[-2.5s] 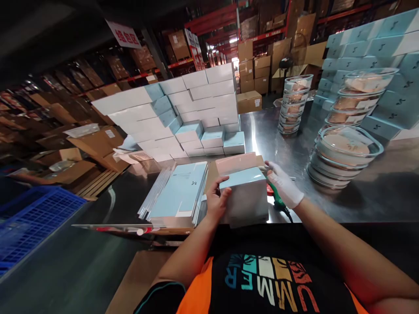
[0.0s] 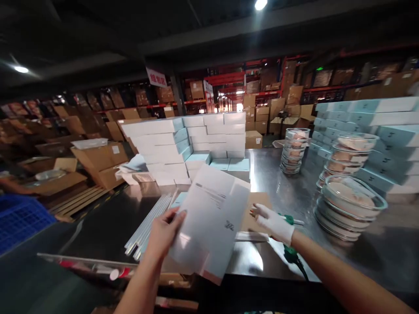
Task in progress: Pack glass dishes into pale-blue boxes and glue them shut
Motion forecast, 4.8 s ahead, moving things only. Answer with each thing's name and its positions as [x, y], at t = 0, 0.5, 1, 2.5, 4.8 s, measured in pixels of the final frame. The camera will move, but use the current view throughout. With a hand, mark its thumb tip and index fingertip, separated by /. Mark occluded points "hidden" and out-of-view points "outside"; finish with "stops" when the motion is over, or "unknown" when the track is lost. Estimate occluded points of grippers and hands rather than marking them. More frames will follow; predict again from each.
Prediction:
pale-blue box: [209, 220] [304, 312] [291, 261] [281, 244] [271, 252]
left hand: [189, 210]/[186, 209] outside/[262, 233] [246, 241]/[239, 236] [262, 248]/[228, 197] [246, 224]/[238, 209]
right hand: [254, 215]/[251, 208] [326, 241]/[287, 215] [343, 250]/[335, 227] [312, 235]/[283, 202] [278, 209]/[281, 222]

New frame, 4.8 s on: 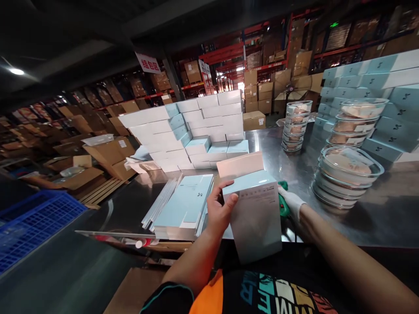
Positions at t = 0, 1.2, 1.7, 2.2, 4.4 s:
pale-blue box: [254, 212] [260, 205] [223, 149] hidden [252, 202]
green hot glue gun: [283, 203] [296, 198] stops
lidded glass dish: [349, 166] [349, 166] [348, 165] [342, 151] [259, 193]
left hand: [237, 193]/[232, 183] [259, 219]/[259, 202] [225, 183]/[202, 165] unknown
right hand: [274, 183]/[277, 194] [272, 216]/[264, 198] [347, 174]/[351, 174] [346, 157]/[343, 157] [281, 222]/[279, 191]

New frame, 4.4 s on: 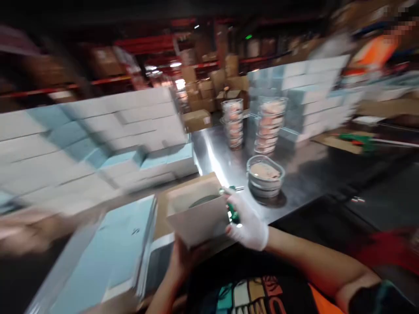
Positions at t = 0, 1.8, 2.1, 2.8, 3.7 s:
pale-blue box: [198, 214] [189, 225] [191, 220] [187, 218] [184, 222]
green hot glue gun: [232, 205] [204, 216] [204, 209] [203, 198] [203, 198]
left hand: [210, 242]/[193, 228] [189, 224]/[180, 214] [182, 222]/[175, 213] [167, 221]/[167, 211] [174, 234]/[182, 225]
right hand: [225, 230]/[220, 194] [211, 214]/[218, 219] unknown

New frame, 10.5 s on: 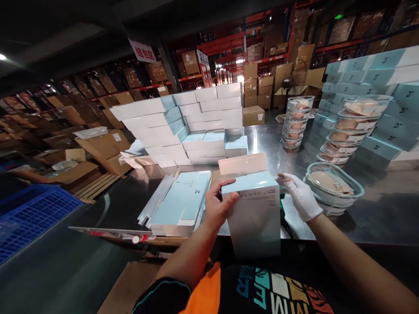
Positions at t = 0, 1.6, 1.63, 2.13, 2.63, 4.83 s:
pale-blue box: [253, 212] [242, 146] [256, 154] [328, 179] [269, 183] [249, 207]
green hot glue gun: [282, 209] [282, 209] [282, 209] [282, 209] [282, 209] [265, 207]
lidded glass dish: [333, 184] [325, 185] [325, 184] [363, 199] [361, 176] hidden
left hand: [238, 193]/[235, 182] [244, 175]/[248, 169] [254, 180]/[257, 175] [303, 201]/[307, 197] [250, 208]/[238, 186] [244, 207]/[236, 196]
right hand: [283, 177]/[275, 179] [330, 197]/[331, 199] [330, 197]/[330, 199] [370, 196]/[361, 197] outside/[413, 173] [260, 215]/[263, 217]

